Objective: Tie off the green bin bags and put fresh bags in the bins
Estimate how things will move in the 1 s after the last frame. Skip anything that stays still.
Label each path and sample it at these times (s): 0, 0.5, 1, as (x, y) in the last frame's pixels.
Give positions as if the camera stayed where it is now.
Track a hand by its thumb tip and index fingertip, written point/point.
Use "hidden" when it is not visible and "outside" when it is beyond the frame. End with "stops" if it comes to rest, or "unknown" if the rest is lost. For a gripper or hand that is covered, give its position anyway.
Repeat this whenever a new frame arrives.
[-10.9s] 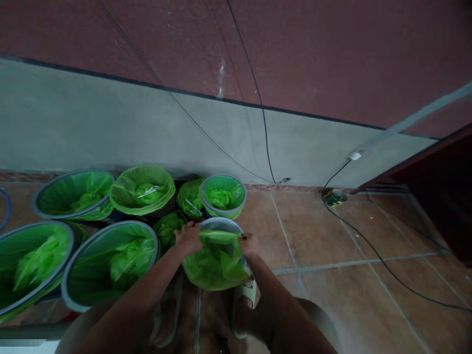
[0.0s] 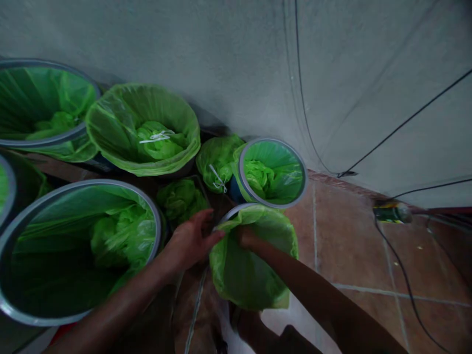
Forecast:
left hand: (224, 233)/(215, 213) (220, 216)/(222, 221) (231, 224)/(237, 217)

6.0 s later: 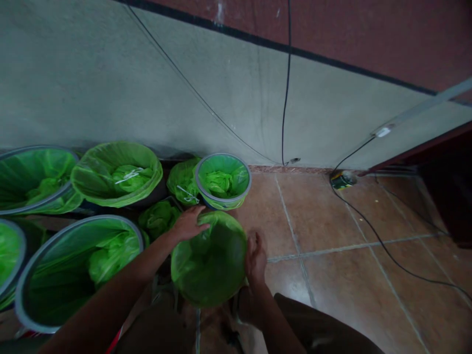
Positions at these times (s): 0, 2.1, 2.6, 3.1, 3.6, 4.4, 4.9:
left hand: (208, 223)/(206, 207) (204, 223)/(204, 219) (213, 210)/(213, 210) (212, 222)/(216, 206) (211, 207)/(210, 215) (209, 225)/(206, 205) (212, 215)/(211, 218)
right hand: (250, 239)/(253, 232) (234, 224)/(229, 216) (223, 211)/(221, 214) (235, 223)/(231, 219) (238, 215)/(236, 215) (235, 234)/(236, 226) (225, 216)/(223, 217)

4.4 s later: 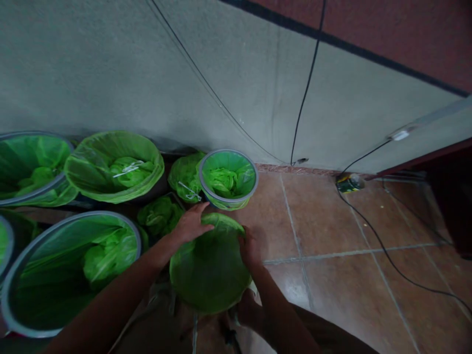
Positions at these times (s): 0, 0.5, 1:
left hand: (212, 226)/(209, 204) (215, 215)/(214, 218) (202, 226)/(214, 211)
right hand: (238, 236)/(239, 228) (228, 217)/(226, 218) (229, 228)/(229, 218)

